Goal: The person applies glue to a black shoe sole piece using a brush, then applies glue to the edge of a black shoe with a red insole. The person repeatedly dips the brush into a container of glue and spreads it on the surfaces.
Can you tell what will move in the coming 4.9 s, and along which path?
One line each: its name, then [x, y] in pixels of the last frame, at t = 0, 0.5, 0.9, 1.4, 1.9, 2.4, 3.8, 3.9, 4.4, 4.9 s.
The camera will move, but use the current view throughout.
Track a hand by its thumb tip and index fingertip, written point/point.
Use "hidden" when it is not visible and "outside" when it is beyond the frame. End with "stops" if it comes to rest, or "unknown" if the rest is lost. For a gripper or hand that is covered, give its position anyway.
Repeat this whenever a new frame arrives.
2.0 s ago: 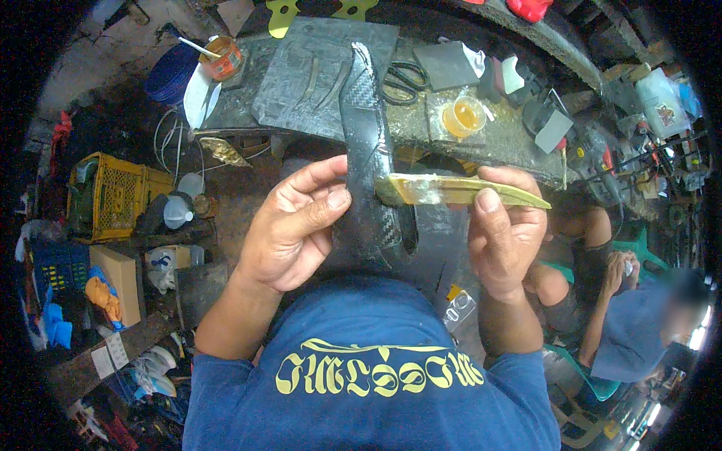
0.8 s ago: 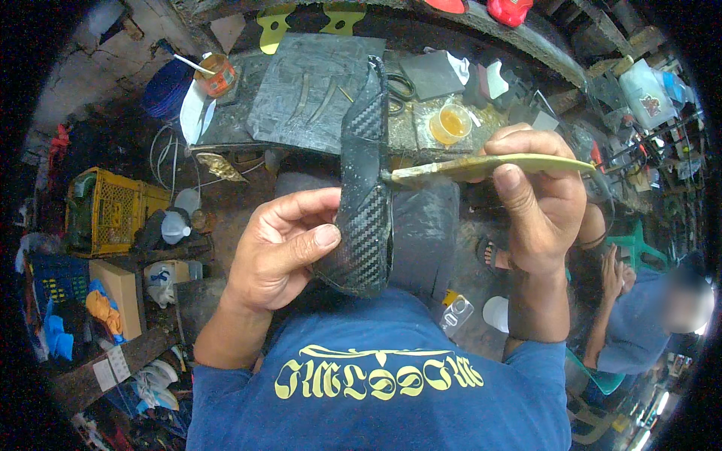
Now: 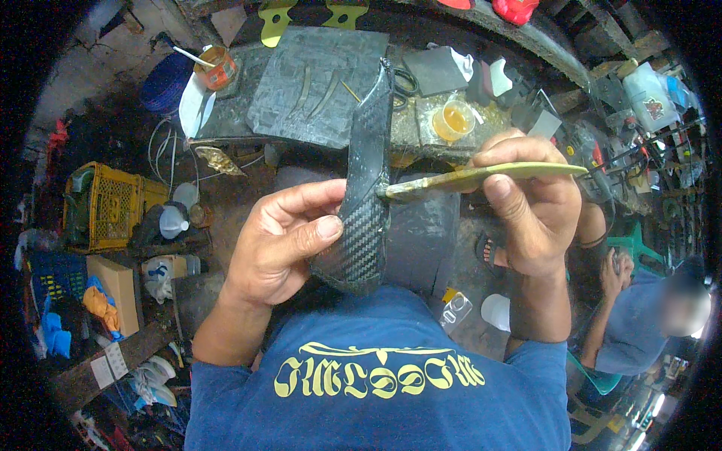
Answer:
black carbon-pattern shoe sole piece: [364, 194] [359, 193] [357, 196] [354, 191] [347, 173] [355, 169] [342, 181] [342, 180] [341, 176] [340, 186]
yellow-green glue brush: [483, 175] [476, 192] [470, 205] [462, 228] [470, 236] [446, 187] [428, 187] [426, 186] [422, 232] [485, 193]
left hand: [332, 225]/[352, 185] [332, 220]/[349, 180] [330, 213]/[348, 175] [325, 201]/[342, 168] [316, 190]/[336, 159] [319, 194]/[342, 164] [305, 179]/[328, 170] [310, 181]/[332, 171] [302, 174]/[320, 167] [302, 197]/[319, 185]
right hand: [484, 181]/[480, 155] [471, 199]/[471, 174] [461, 215]/[462, 188] [449, 244]/[450, 215] [466, 244]/[460, 212] [461, 188]/[448, 163] [448, 196]/[446, 173] [444, 197]/[443, 175] [416, 251]/[433, 234] [494, 201]/[504, 178]

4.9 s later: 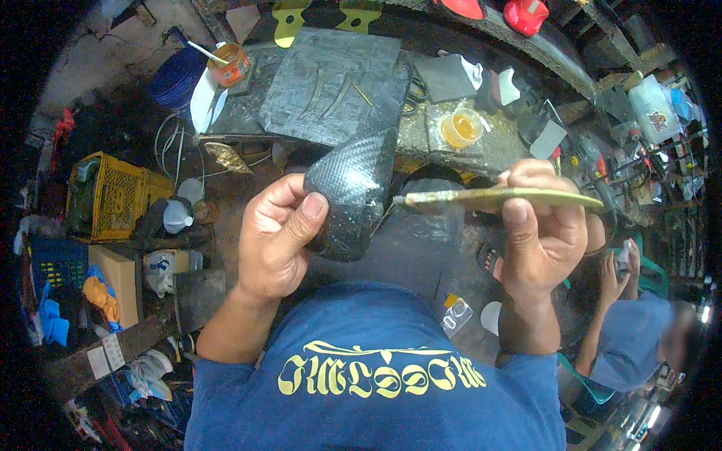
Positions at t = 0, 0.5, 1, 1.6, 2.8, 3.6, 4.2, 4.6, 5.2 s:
black carbon-pattern shoe sole piece: [354, 186] [359, 188] [363, 189] [362, 191] [358, 193] [355, 198] [353, 183] [363, 173] [335, 180]
yellow-green glue brush: [494, 197] [479, 189] [480, 192] [476, 203] [468, 227] [455, 255] [459, 194] [492, 206] [531, 128]
left hand: [316, 195]/[333, 184] [324, 196]/[338, 191] [332, 195]/[345, 195] [331, 185]/[343, 187] [326, 163]/[345, 161] [321, 160]/[345, 158] [309, 169]/[348, 159] [317, 203]/[333, 181] [306, 218]/[310, 143]
right hand: [503, 206]/[512, 184] [477, 198]/[484, 176] [475, 199]/[480, 178] [465, 211]/[479, 187] [447, 237]/[461, 212] [442, 258]/[451, 239] [463, 201]/[472, 175] [506, 208]/[516, 184] [534, 132]/[536, 128]

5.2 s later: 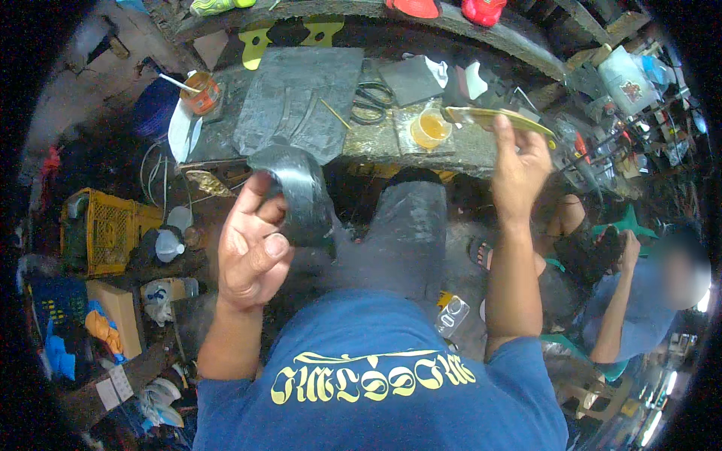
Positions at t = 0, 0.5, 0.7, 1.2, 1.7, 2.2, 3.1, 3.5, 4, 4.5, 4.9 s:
black carbon-pattern shoe sole piece: [301, 197] [304, 201] [300, 192] [300, 207] [308, 221] [313, 218] [315, 224] [316, 225] [319, 214] stops
yellow-green glue brush: [496, 118] [471, 110] [479, 114] [459, 135] [421, 165] [436, 160] [428, 178] [424, 192] [429, 164] [420, 166] [417, 179]
left hand: [277, 237]/[276, 165] [282, 206]/[282, 170] [280, 192]/[284, 162] [273, 164]/[290, 152] [297, 179]/[318, 168] [300, 186]/[320, 174] [309, 177]/[330, 172] [306, 171]/[329, 167] [304, 153]/[325, 154] [307, 148]/[328, 150] [304, 146]/[324, 145]
right hand: [500, 122]/[502, 118] [467, 107]/[470, 113] [476, 111]/[474, 114] [474, 133]/[464, 130] [430, 164]/[428, 147] [442, 162]/[444, 144] [426, 185]/[431, 165] [416, 199]/[427, 178] [422, 173]/[432, 152] [410, 175]/[417, 158] [409, 186]/[417, 168]

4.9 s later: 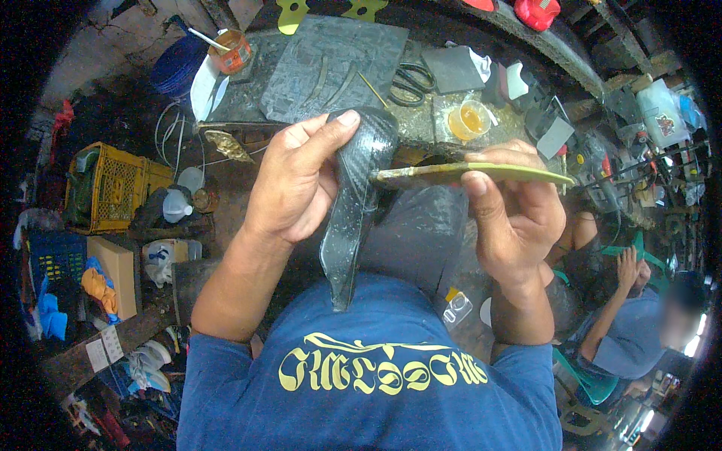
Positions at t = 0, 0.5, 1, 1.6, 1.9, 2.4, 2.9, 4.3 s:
black carbon-pattern shoe sole piece: [355, 189] [356, 186] [355, 184] [350, 205] [349, 202] [344, 203] [356, 211] [339, 134]
yellow-green glue brush: [469, 171] [467, 182] [463, 196] [469, 150] [467, 198] [476, 223] [508, 174] [520, 114]
left hand: [349, 116]/[370, 119] [344, 112]/[368, 115] [339, 111]/[360, 114] [340, 121]/[370, 123] [333, 120]/[362, 120] [328, 118]/[360, 117] [337, 137]/[376, 134] [352, 180]/[329, 102]
right hand: [460, 177]/[471, 160] [453, 191]/[464, 174] [449, 203]/[460, 186] [488, 160]/[486, 141] [471, 202]/[480, 189] [464, 226]/[475, 204] [517, 172]/[527, 154] [523, 114]/[525, 114]

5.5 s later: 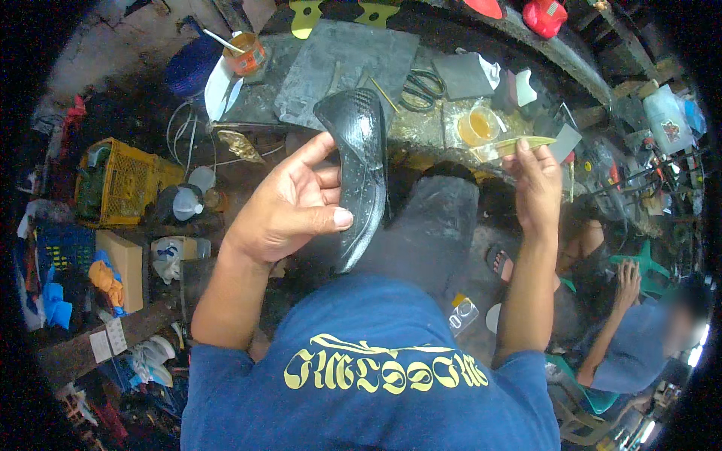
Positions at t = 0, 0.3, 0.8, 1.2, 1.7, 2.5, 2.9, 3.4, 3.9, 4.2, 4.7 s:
black carbon-pattern shoe sole piece: [361, 158] [373, 167] [375, 174] [380, 178] [380, 177] [377, 166] [374, 162] [375, 143] [365, 130] [366, 133] [366, 137]
yellow-green glue brush: [514, 145] [486, 177] [490, 183] [497, 185] [498, 188] [496, 204] [493, 222] [480, 200] [516, 220] [525, 192] [512, 186]
left hand: [352, 219]/[357, 131] [360, 230]/[373, 136] [364, 240]/[376, 141] [368, 245]/[380, 144] [370, 245]/[380, 142] [372, 235]/[369, 127] [373, 229]/[364, 123] [383, 215]/[360, 106] [380, 207]/[333, 95] [383, 221]/[338, 98] [383, 230]/[339, 100]
right hand: [517, 140]/[510, 142] [507, 171]/[501, 153] [492, 189]/[501, 165] [490, 190]/[500, 171] [488, 192]/[494, 174] [487, 213]/[496, 190] [479, 232]/[488, 212] [517, 205]/[508, 187] [524, 229]/[536, 212] [528, 196]/[541, 178] [509, 191]/[518, 168]

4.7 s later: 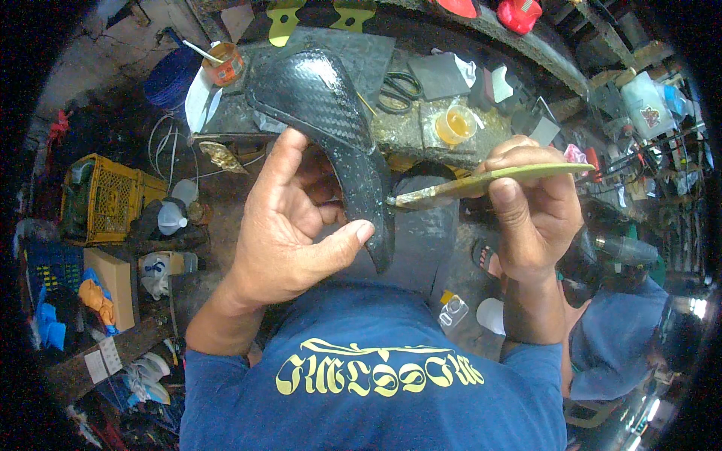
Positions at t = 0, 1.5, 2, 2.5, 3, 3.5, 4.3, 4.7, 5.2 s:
black carbon-pattern shoe sole piece: [344, 141] [340, 134] [331, 129] [323, 128] [324, 132] [339, 144] [332, 101] outside hidden
yellow-green glue brush: [490, 179] [485, 202] [484, 215] [481, 242] [488, 218] [474, 184] [533, 174] [529, 188] [515, 176]
left hand: [365, 231]/[317, 106] [362, 219]/[310, 104] [358, 205]/[298, 99] [354, 186]/[291, 97] [351, 195]/[285, 104] [357, 215]/[307, 109] [317, 119]/[317, 53] unknown
right hand: [487, 184]/[495, 161] [466, 213]/[477, 186] [459, 230]/[472, 205] [449, 252]/[460, 239] [495, 216]/[498, 183] [485, 195]/[475, 174] [550, 176]/[542, 167] [540, 188]/[538, 183] [529, 178]/[526, 173]

